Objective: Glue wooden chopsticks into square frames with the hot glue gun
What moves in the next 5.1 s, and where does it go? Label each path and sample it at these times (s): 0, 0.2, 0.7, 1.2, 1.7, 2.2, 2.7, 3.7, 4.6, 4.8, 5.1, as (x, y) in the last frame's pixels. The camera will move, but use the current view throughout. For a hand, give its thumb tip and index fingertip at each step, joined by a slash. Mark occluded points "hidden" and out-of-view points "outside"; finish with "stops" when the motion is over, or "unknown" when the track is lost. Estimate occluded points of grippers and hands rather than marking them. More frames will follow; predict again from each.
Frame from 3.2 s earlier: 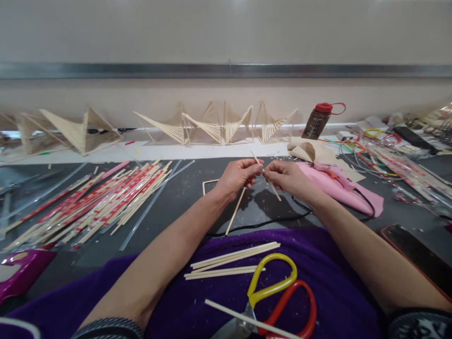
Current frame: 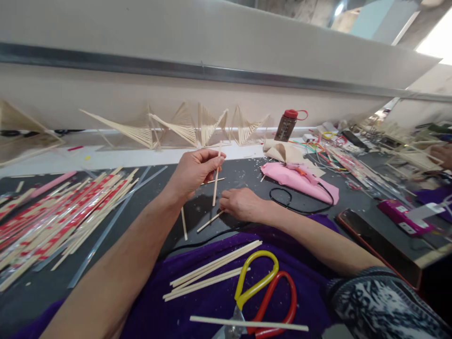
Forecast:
wooden chopstick: (216, 179) (217, 179) (225, 187) (226, 188) (227, 188) (222, 185) (221, 186) (218, 192) stops
wooden chopstick: (214, 218) (225, 235) (221, 229) stops
pink hot glue gun: (302, 173) (302, 173) (307, 173) (309, 157) (313, 128) (251, 157) (248, 160) (249, 161) stops
left hand: (227, 160)/(227, 159) (229, 161)/(228, 160) (235, 172)/(235, 171) (234, 174)/(236, 173) (235, 175)/(236, 174) (231, 172)/(231, 172) (226, 173)/(227, 176) (228, 180)/(224, 183) stops
right hand: (225, 210)/(224, 210) (239, 227)/(238, 226) (309, 179)/(314, 180) unknown

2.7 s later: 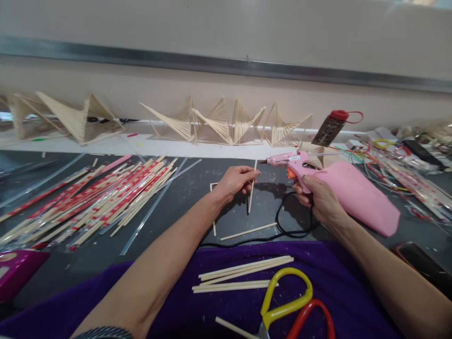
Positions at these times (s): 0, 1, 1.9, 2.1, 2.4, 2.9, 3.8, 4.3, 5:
wooden chopstick: (253, 186) (249, 191) (246, 191) (245, 191) (246, 190) (245, 189) (244, 192) (245, 190) (247, 188)
pink hot glue gun: (295, 164) (295, 165) (295, 164) (297, 164) (299, 164) (298, 164) (294, 166) (303, 161) (312, 168)
left hand: (261, 173)/(260, 176) (261, 180)/(256, 183) stops

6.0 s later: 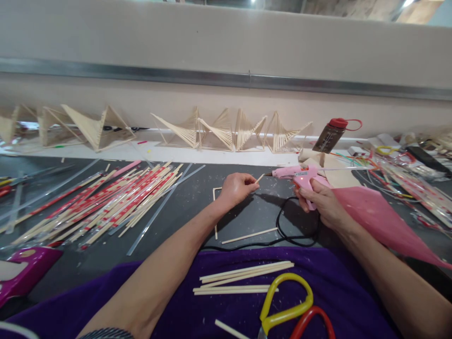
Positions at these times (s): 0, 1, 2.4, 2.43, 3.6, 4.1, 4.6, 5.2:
wooden chopstick: (251, 188) (251, 188) (247, 193) (247, 194) (239, 193) stops
pink hot glue gun: (302, 176) (302, 177) (300, 178) (300, 178) (285, 183) stops
left hand: (258, 186)/(257, 185) (258, 187)/(257, 186) (257, 186)/(257, 188) (257, 185)/(257, 188) (248, 185)/(248, 187) stops
right hand: (300, 190)/(300, 191) (299, 190)/(301, 192) (297, 190)/(298, 191) (297, 191)/(297, 191) (280, 192)/(286, 196) stops

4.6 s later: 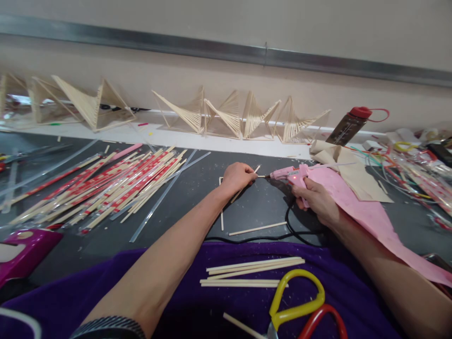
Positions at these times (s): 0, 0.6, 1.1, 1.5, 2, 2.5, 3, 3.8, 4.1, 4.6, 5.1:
wooden chopstick: (246, 185) (246, 184) (244, 183) (246, 182) (250, 182) (253, 179) (277, 179) (287, 198) (286, 193) (285, 194) (282, 195)
pink hot glue gun: (297, 176) (298, 176) (312, 167) (411, 160) (364, 191) (359, 191) (354, 192) stops
left hand: (256, 176)/(255, 179) (255, 176)/(255, 180) (257, 176)/(255, 178) (259, 173)/(257, 175) (266, 173)/(263, 175) (269, 172)/(265, 173) (290, 165)/(286, 166) (254, 176)/(255, 176) stops
right hand: (293, 188)/(298, 194) (293, 187)/(297, 192) (311, 178)/(306, 181) (394, 178)/(399, 178) (361, 193)/(361, 205) unknown

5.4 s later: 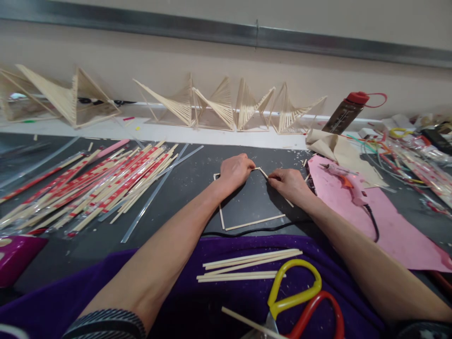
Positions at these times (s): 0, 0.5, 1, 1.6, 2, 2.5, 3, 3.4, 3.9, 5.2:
left hand: (251, 168)/(254, 169) (251, 168)/(254, 170) (251, 168)/(254, 171) (251, 167)/(254, 169) (251, 169)/(253, 169) (251, 168)/(252, 169) (245, 164)/(247, 162) (218, 168)/(213, 174) (222, 187)/(212, 191) (259, 168)/(262, 167)

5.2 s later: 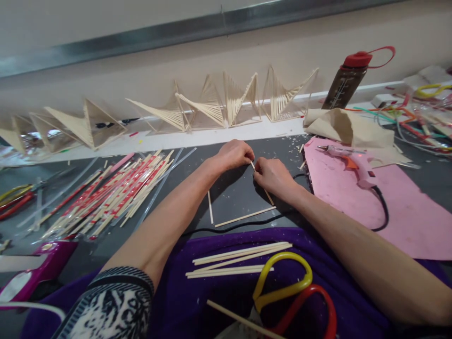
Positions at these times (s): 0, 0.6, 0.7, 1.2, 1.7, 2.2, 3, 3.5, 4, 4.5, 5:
left hand: (249, 162)/(254, 160) (248, 161)/(253, 160) (248, 161)/(252, 160) (249, 161)/(252, 160) (249, 159)/(252, 160) (248, 162)/(252, 160) (248, 162)/(252, 160) (229, 157)/(234, 154) (211, 172)/(210, 169) (209, 176)/(211, 171) (209, 176)/(211, 171)

